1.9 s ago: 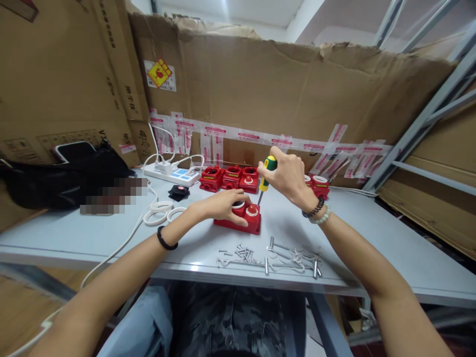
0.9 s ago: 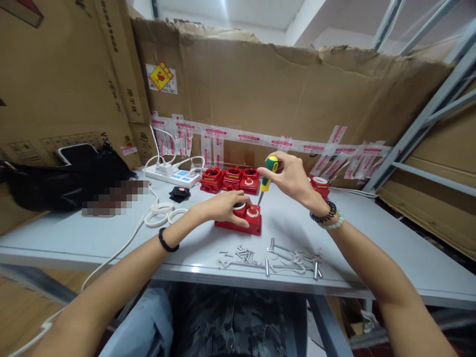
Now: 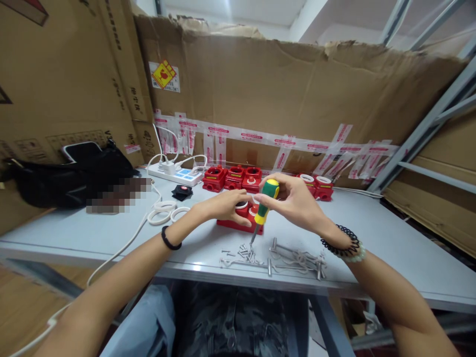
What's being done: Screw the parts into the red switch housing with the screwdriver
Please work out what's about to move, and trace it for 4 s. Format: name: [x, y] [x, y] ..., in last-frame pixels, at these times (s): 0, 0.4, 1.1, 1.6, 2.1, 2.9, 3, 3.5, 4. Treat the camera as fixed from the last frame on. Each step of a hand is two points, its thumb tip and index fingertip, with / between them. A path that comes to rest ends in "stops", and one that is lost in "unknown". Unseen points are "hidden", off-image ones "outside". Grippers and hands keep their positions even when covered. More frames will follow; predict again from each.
green and yellow screwdriver: [264, 206] [284, 184] [282, 185] [280, 186] [277, 188] [268, 186] [267, 186] [269, 188] [272, 187]
right hand: [256, 198]/[260, 192] [278, 175]/[284, 169] [275, 177]/[282, 170] [273, 179]/[279, 173] [270, 175]/[276, 173] [266, 179]/[263, 160] [264, 182]/[259, 161] [262, 183]/[260, 169] [267, 174]/[266, 165]

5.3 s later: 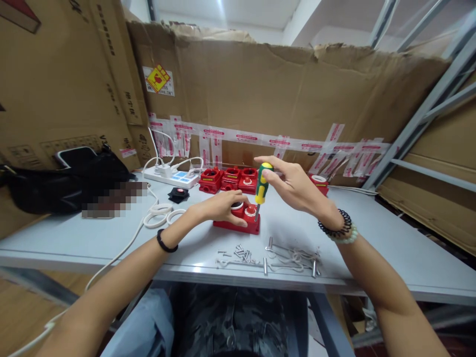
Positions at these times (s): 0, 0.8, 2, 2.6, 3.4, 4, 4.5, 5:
green and yellow screwdriver: [262, 186] [265, 187] [264, 187] [263, 187] [266, 185] [299, 165] [329, 236] [332, 240]
left hand: [246, 226]/[249, 207] [246, 227]/[249, 207] [246, 227]/[249, 208] [247, 225]/[248, 208] [250, 221]/[248, 204] [239, 219]/[244, 198] [242, 217]/[249, 194] [233, 219]/[247, 199]
right hand: [262, 171]/[253, 164] [255, 171]/[262, 170] [257, 185]/[262, 174] [267, 189]/[253, 172] [259, 177]/[270, 173] [292, 154]/[302, 150] [320, 244]/[317, 245] [320, 247]/[318, 252]

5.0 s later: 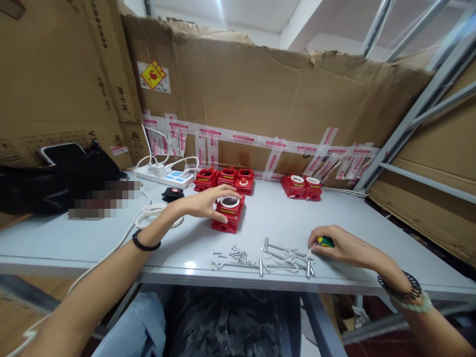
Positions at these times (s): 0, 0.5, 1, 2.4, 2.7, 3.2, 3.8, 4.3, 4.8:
green and yellow screwdriver: [325, 241] [352, 176] [314, 183] [272, 209] [271, 221] [265, 214] [296, 197] [282, 194] [281, 198]
red switch housing: [228, 212] [229, 211] [230, 201] [241, 190] [241, 192] [240, 191] [241, 194] stops
metal T-pin with white cord: [272, 246] [273, 245] [271, 233] hidden hidden hidden [263, 235] stops
left hand: [230, 220]/[243, 200] [227, 218]/[238, 195] [233, 208]/[238, 183] [245, 198]/[237, 175] [245, 195]/[234, 175] [243, 193]/[233, 176] [244, 194]/[235, 182] stops
right hand: [314, 248]/[312, 252] [327, 169]/[328, 169] [292, 183]/[291, 184] [252, 211]/[257, 207] [256, 211]/[253, 212] [254, 210]/[256, 210] [324, 184]/[325, 193] [300, 181]/[301, 189] [298, 188]/[301, 196]

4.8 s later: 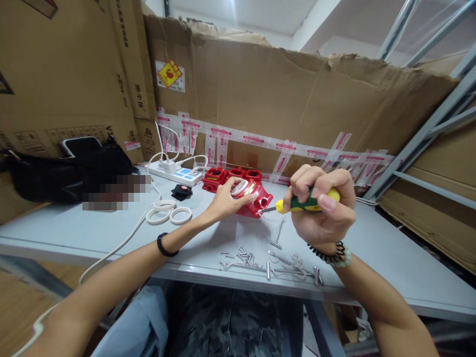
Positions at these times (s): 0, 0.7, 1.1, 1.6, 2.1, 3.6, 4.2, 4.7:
green and yellow screwdriver: [300, 203] [294, 215] [281, 229] [283, 212] [281, 216] [279, 231] [329, 219] [335, 216]
red switch housing: [251, 197] [249, 198] [248, 200] [236, 190] [236, 190] [239, 191] [255, 202] [281, 214]
left hand: [254, 196]/[245, 184] [254, 199]/[245, 185] [253, 200]/[245, 186] [242, 190]/[233, 178] [241, 190]/[233, 179] [246, 198]/[238, 175] [265, 202]/[258, 185] [303, 214]/[281, 196]
right hand: [319, 195]/[322, 202] [316, 221]/[315, 228] [297, 241]/[288, 240] [289, 221]/[286, 212] [299, 229]/[284, 222] [280, 236]/[290, 241] [325, 230]/[326, 228] [327, 226]/[332, 220]

